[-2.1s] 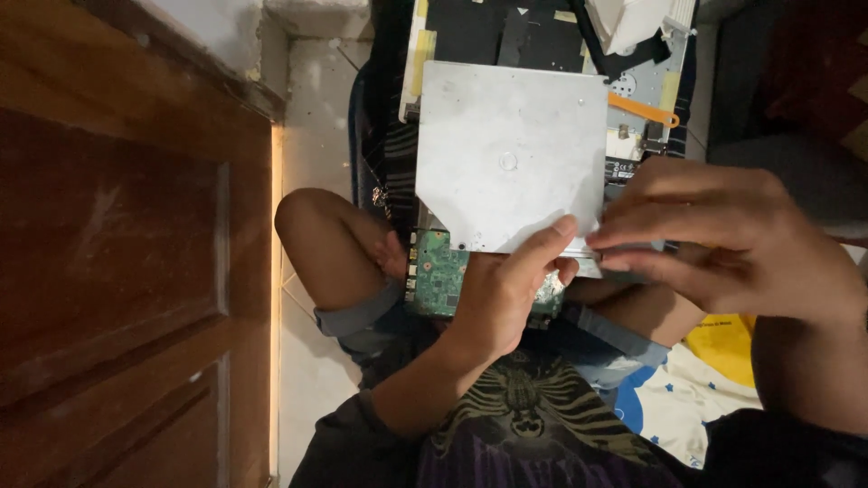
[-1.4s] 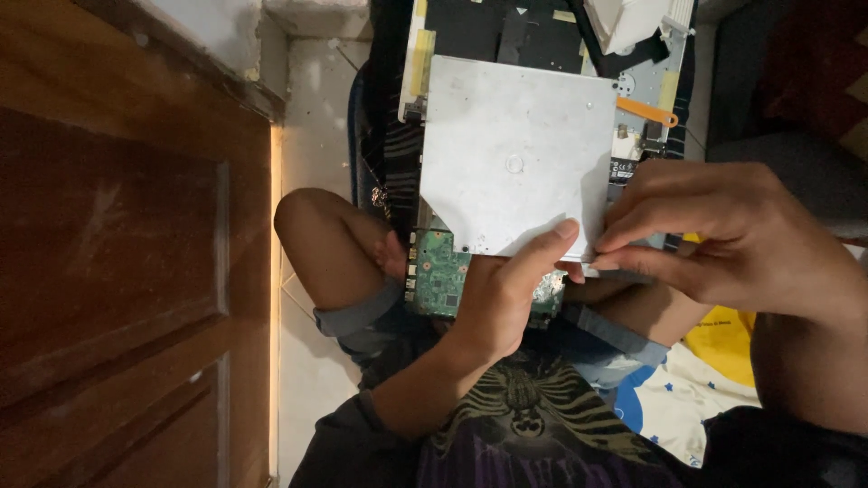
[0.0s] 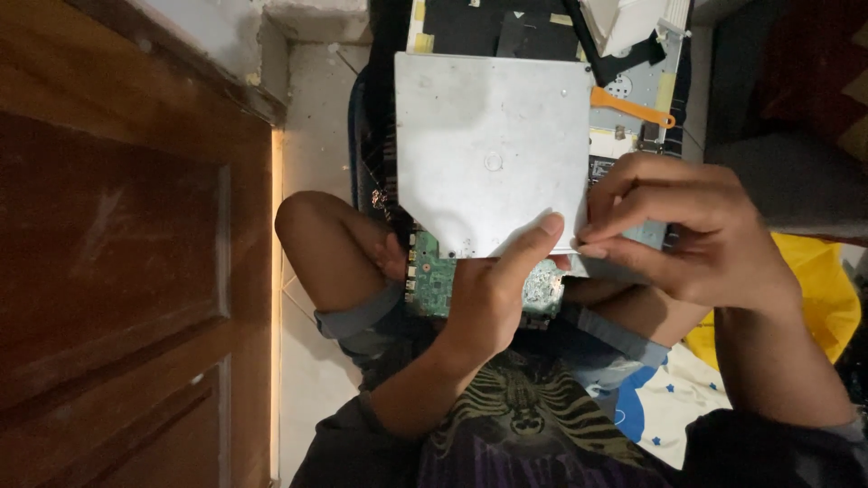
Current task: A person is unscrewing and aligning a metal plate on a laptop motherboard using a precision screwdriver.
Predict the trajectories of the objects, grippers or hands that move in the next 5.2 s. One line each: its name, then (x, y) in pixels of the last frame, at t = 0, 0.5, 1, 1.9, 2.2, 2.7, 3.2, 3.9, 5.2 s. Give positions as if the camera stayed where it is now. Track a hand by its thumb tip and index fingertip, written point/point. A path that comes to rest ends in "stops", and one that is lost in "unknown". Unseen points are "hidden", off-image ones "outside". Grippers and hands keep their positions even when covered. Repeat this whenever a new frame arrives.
silver metal optical drive: (494, 156) (466, 154) (456, 146) (452, 145) (448, 145) (451, 149) (439, 130) (446, 115) (454, 114)
black and white screwdriver: hidden (581, 117) (581, 117) (581, 117) (581, 117) (581, 117) (581, 117) (581, 117) (693, 135)
left hand: (545, 237)/(567, 233) (543, 252)/(547, 216) (529, 245)/(531, 206) (539, 237)/(538, 205) (533, 237)/(531, 206) (535, 214)/(557, 171) (532, 176)/(540, 138) (536, 167)/(536, 140) (514, 170)/(533, 135)
right hand: (590, 263)/(593, 251) (559, 228)/(585, 225) (563, 242)/(567, 218) (563, 244)/(585, 215) (557, 235)/(580, 224) (554, 217)/(569, 212) (535, 161)/(544, 186) (539, 144)/(546, 176) (664, 157)/(703, 104)

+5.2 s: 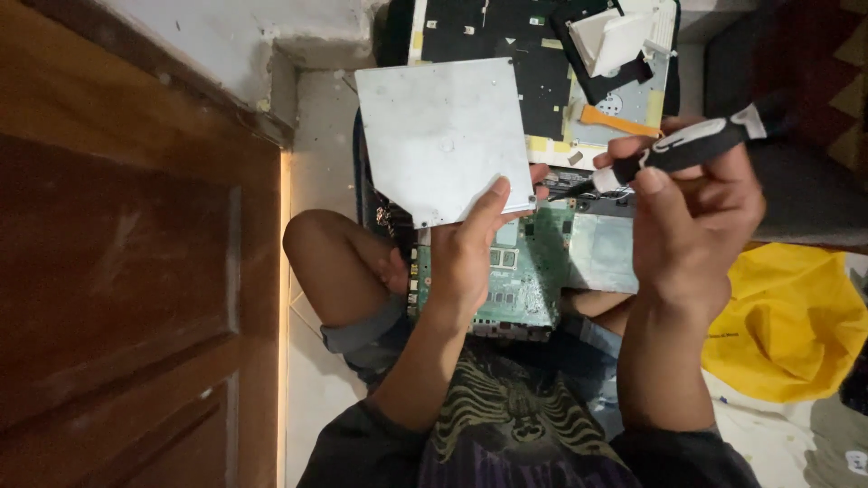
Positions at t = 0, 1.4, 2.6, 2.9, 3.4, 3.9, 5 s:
silver metal optical drive: (445, 140) (442, 139) (434, 138) (441, 140) (444, 135) (463, 133) (474, 137)
black and white screwdriver: (665, 155) (647, 157) (631, 177) (628, 187) (635, 196) (633, 200) (623, 210)
left hand: (502, 190)/(520, 157) (500, 187)/(513, 150) (492, 186)/(504, 157) (501, 191)/(500, 152) (501, 183)/(523, 158) (511, 196)/(512, 150) (513, 199)/(530, 168)
right hand: (642, 175)/(674, 126) (620, 173)/(654, 132) (583, 197)/(692, 115) (651, 206)/(710, 130) (698, 198)/(713, 146) (649, 224)/(723, 145) (594, 225)/(654, 153)

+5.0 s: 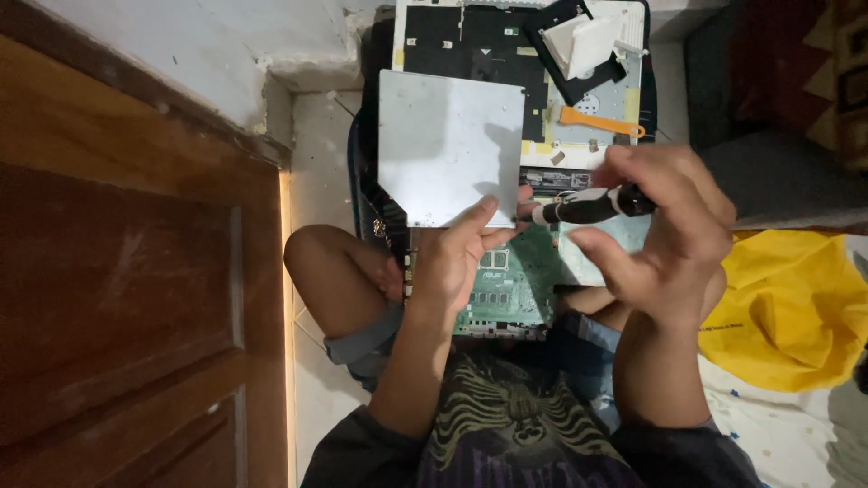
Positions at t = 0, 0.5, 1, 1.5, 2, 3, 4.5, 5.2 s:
silver metal optical drive: (449, 149) (445, 152) (445, 152) (452, 156) (460, 153) (455, 151) (429, 150) (422, 148)
black and white screwdriver: (583, 210) (575, 204) (567, 203) (570, 211) (573, 207) (604, 213) (587, 227) (582, 227)
left hand: (489, 206)/(506, 175) (483, 208)/(502, 193) (484, 208)/(498, 188) (491, 213)/(492, 169) (492, 211)/(507, 186) (492, 208)/(511, 179) (482, 201)/(485, 163) (478, 199)/(490, 167)
right hand: (564, 227)/(612, 155) (578, 230)/(607, 164) (557, 213)/(597, 172) (597, 218)/(605, 153) (545, 225)/(607, 163) (573, 226)/(647, 155) (588, 254)/(603, 212) (586, 236)/(628, 228)

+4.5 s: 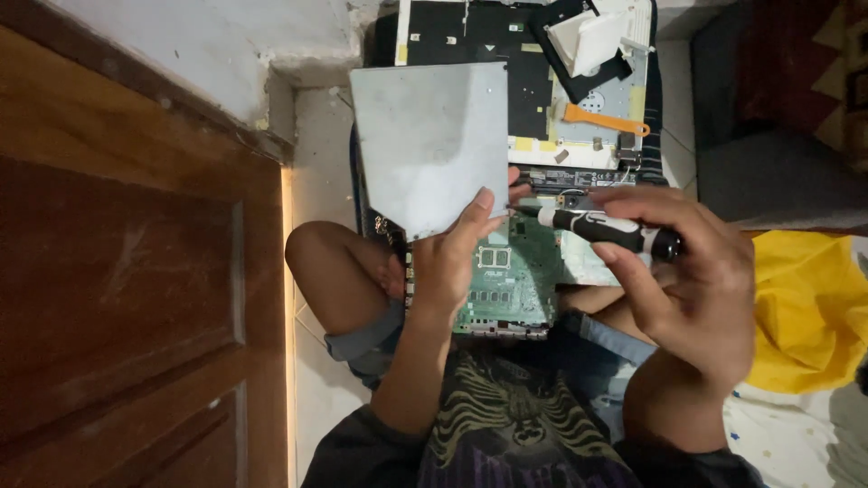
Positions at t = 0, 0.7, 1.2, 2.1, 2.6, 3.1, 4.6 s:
silver metal optical drive: (433, 146) (427, 145) (424, 146) (431, 151) (412, 145) (413, 144) (434, 156)
black and white screwdriver: (594, 226) (589, 227) (586, 225) (585, 223) (571, 225) (564, 236) (563, 242)
left hand: (486, 199)/(490, 161) (483, 198)/(495, 165) (480, 200)/(493, 165) (482, 202)/(497, 171) (470, 198)/(485, 164) (466, 199)/(489, 168) (475, 206)/(488, 176)
right hand: (595, 254)/(610, 211) (592, 235)/(636, 228) (579, 233)/(630, 231) (576, 232)/(614, 222) (584, 256)/(606, 214) (549, 262)/(597, 212) (558, 248)/(589, 241)

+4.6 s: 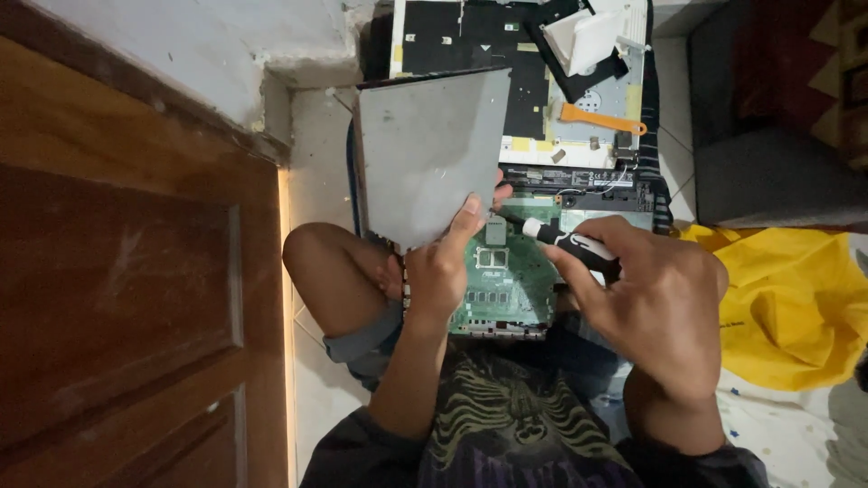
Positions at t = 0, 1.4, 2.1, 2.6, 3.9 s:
silver metal optical drive: (431, 155) (426, 153) (442, 152) (421, 138) (474, 148)
black and white screwdriver: (562, 241) (565, 239) (564, 240) (589, 246) (557, 233)
left hand: (473, 205)/(486, 175) (473, 204)/(489, 174) (478, 201)/(494, 175) (470, 196)/(488, 160) (477, 187)/(513, 181)
right hand: (557, 247)/(587, 240) (559, 234)/(605, 242) (554, 246)/(591, 237) (580, 260)/(600, 252) (492, 248)/(518, 216)

